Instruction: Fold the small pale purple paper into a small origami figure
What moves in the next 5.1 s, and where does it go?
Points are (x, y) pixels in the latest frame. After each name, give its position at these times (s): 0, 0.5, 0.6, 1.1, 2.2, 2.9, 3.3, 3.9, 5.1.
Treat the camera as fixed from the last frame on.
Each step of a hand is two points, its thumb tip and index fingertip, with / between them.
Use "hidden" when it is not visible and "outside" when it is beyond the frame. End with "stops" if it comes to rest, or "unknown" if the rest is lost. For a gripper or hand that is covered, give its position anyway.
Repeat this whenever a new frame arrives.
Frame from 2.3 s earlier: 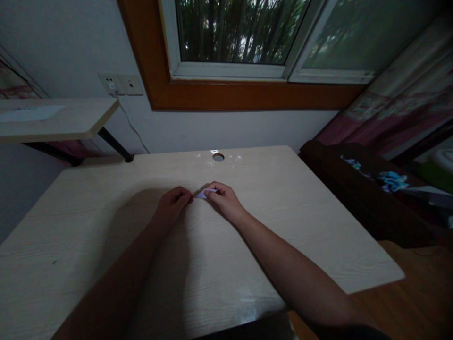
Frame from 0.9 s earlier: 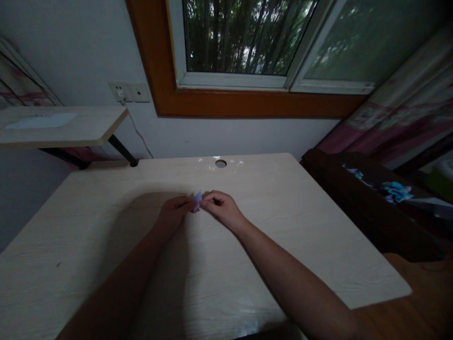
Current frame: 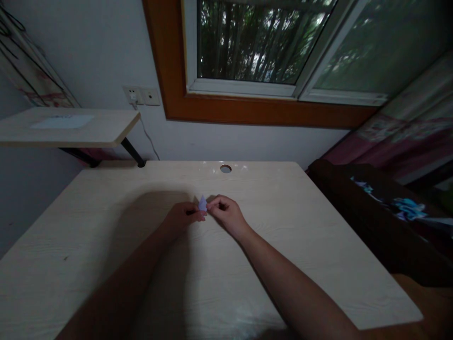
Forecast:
left hand: (205, 213)/(203, 219) (204, 212)/(203, 217) (202, 211)/(202, 215) (197, 202)/(197, 208) (198, 210)/(198, 214) stops

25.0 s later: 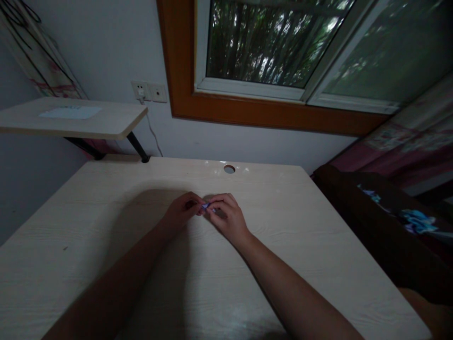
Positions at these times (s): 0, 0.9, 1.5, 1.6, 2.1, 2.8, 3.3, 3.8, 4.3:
left hand: (202, 206)/(203, 205) (202, 208)/(204, 205) (200, 201)/(199, 200) (200, 201)/(199, 199) (201, 202)/(200, 200) (206, 213)/(208, 202) (205, 215)/(206, 209) (200, 210)/(202, 201) (201, 210)/(203, 203)
right hand: (208, 211)/(208, 211) (207, 214)/(206, 212) (216, 202)/(214, 197) (216, 201)/(214, 195) (214, 204)/(213, 201) (212, 206)/(214, 201) (215, 204)/(218, 201) (209, 210)/(209, 203) (212, 210)/(210, 205)

